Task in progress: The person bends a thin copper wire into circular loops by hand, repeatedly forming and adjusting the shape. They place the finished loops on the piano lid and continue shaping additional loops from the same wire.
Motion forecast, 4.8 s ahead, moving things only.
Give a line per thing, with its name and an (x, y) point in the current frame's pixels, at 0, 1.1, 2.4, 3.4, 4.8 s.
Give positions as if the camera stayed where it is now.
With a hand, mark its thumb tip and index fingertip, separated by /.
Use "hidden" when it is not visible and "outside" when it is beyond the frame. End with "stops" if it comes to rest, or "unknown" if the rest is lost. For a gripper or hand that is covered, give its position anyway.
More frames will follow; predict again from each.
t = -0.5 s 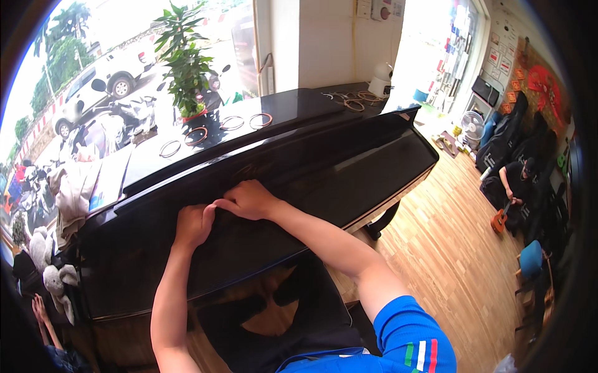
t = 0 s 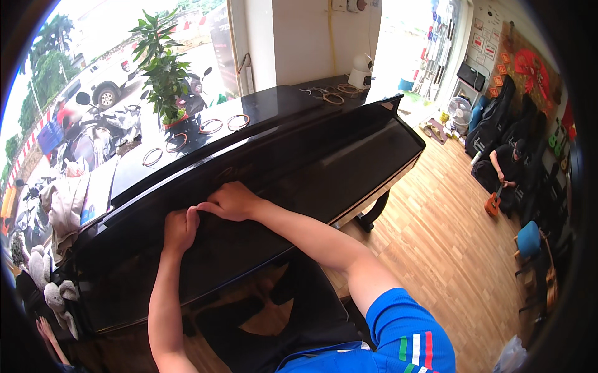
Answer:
left hand: (192, 205)/(194, 225) (194, 209)/(194, 226) (203, 205)/(203, 221) (203, 207)/(200, 222) (207, 207)/(202, 220)

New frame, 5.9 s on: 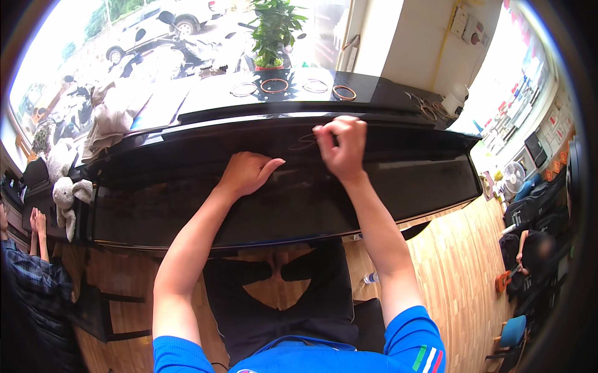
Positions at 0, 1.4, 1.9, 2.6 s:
coiled copper wire loop: (344, 93) (285, 154) (288, 158) (288, 160)
left hand: (280, 160)/(265, 171) (276, 154)/(273, 143) (276, 149)/(281, 155) (276, 151)/(282, 157)
right hand: (316, 128)/(328, 129) (297, 146)/(288, 151) (305, 147)/(292, 155) (302, 153)/(293, 159)

